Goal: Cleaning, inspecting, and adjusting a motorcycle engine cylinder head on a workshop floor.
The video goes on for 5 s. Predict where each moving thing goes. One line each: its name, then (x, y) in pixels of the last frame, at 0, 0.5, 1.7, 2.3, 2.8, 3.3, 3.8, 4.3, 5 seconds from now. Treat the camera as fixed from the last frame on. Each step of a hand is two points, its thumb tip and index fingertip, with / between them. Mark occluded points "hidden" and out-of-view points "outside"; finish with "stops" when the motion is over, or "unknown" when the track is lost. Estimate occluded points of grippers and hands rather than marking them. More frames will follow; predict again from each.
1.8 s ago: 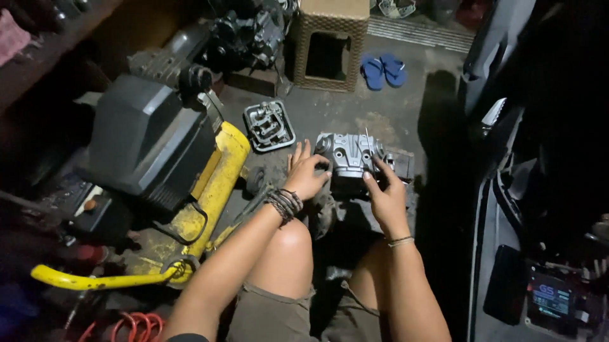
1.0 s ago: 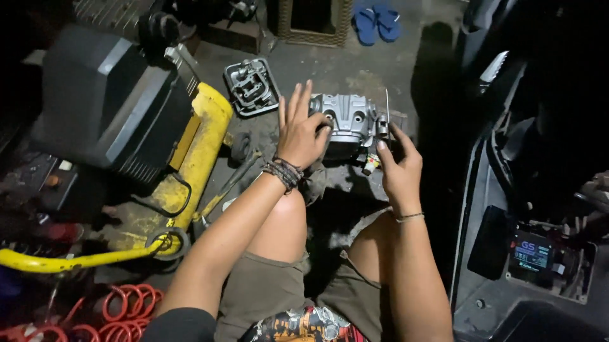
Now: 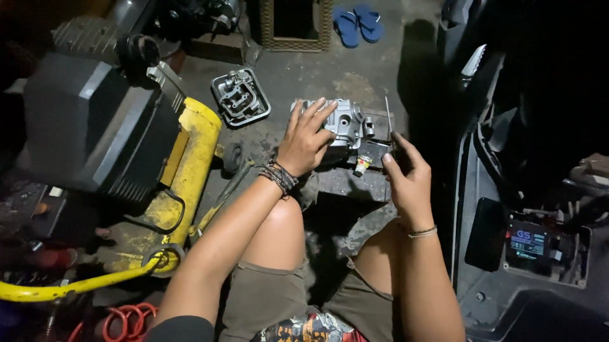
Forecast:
T-handle socket wrench: (390, 131) (374, 125) (386, 126) (389, 131) (386, 132) (378, 130) (371, 128) (356, 127) (369, 126)
left hand: (332, 137)/(330, 137) (326, 134)/(326, 132) (320, 147)/(318, 140) (329, 152)/(328, 148) (327, 141)/(325, 138) (358, 153)/(356, 147) (327, 140)/(327, 137) (339, 143)/(337, 140) (334, 146)/(333, 142)
right hand: (384, 158)/(394, 137) (366, 153)/(376, 135) (377, 150)/(387, 129) (383, 157)/(391, 136) (381, 161)/(390, 138) (378, 156)/(380, 139) (369, 154)/(372, 133) (354, 150)/(358, 132) (369, 146)/(373, 130)

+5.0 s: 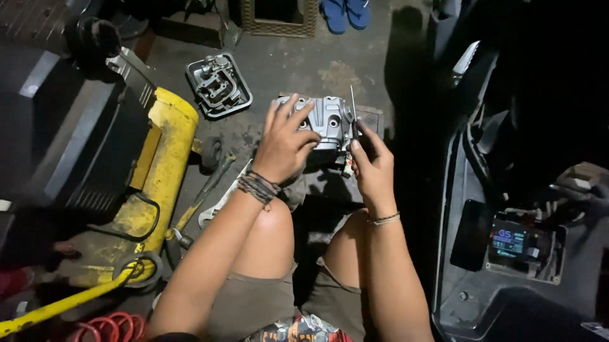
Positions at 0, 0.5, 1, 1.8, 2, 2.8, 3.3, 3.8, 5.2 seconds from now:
T-handle socket wrench: (355, 122) (347, 116) (350, 118) (359, 120) (350, 121) (375, 125) (388, 120) (370, 126) (354, 118)
left hand: (316, 143)/(315, 139) (301, 134)/(299, 132) (329, 146)/(328, 139) (308, 137)/(308, 135) (327, 141)/(327, 138) (293, 162)/(301, 144) (295, 167)/(314, 141) (311, 173)/(335, 141) (328, 173)/(343, 134)
right hand: (355, 143)/(358, 125) (346, 141)/(349, 122) (348, 145)/(354, 123) (356, 150)/(364, 129) (347, 148)/(355, 128) (373, 152)/(378, 128) (389, 150)/(394, 128) (365, 145)/(373, 125) (355, 141)/(360, 123)

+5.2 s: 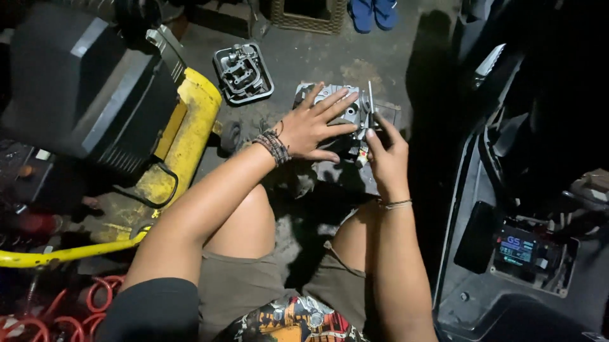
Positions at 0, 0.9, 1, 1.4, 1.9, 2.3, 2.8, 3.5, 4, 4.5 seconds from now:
T-handle socket wrench: (372, 112) (379, 128) (386, 127) (380, 135) (362, 140) (375, 135) (365, 145) (390, 152) (375, 151) (367, 156)
dirty grey rag: (300, 178) (300, 178) (300, 178) (296, 153) (297, 160) (292, 161) (301, 170) stops
left hand: (342, 162)/(360, 125) (312, 126)/(310, 123) (294, 114)/(298, 114) (286, 102)/(297, 95) (301, 120)/(308, 113) (304, 119)/(306, 108) (328, 122)/(322, 118) (332, 119)/(330, 108) (328, 134)/(336, 108) (329, 137)/(336, 111)
right hand: (370, 134)/(377, 117) (373, 151)/(382, 129) (381, 153)/(388, 131) (377, 159)/(383, 137) (358, 162)/(364, 143) (378, 145)/(378, 127) (425, 145)/(356, 135) (359, 130)/(356, 119) (354, 131)/(350, 120) (353, 132)/(354, 113)

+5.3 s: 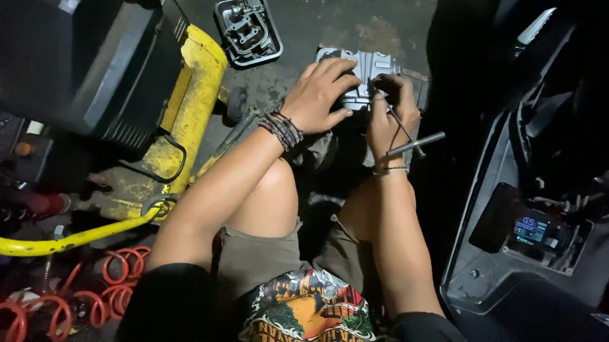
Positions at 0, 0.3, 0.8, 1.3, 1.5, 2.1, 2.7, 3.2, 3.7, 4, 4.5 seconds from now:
T-handle socket wrench: (400, 123) (404, 122) (406, 127) (406, 114) (412, 110) (441, 69) (438, 72) (424, 83) (423, 82) (422, 87) (425, 82)
right hand: (381, 98)/(382, 78) (383, 97)/(384, 77) (383, 96)/(384, 75) (382, 91)/(385, 66) (385, 89)/(385, 65) (397, 72)/(400, 36) (393, 70)/(399, 32) (385, 75)/(385, 47) (385, 72)/(380, 54) (384, 70)/(377, 57) (384, 72)/(377, 63)

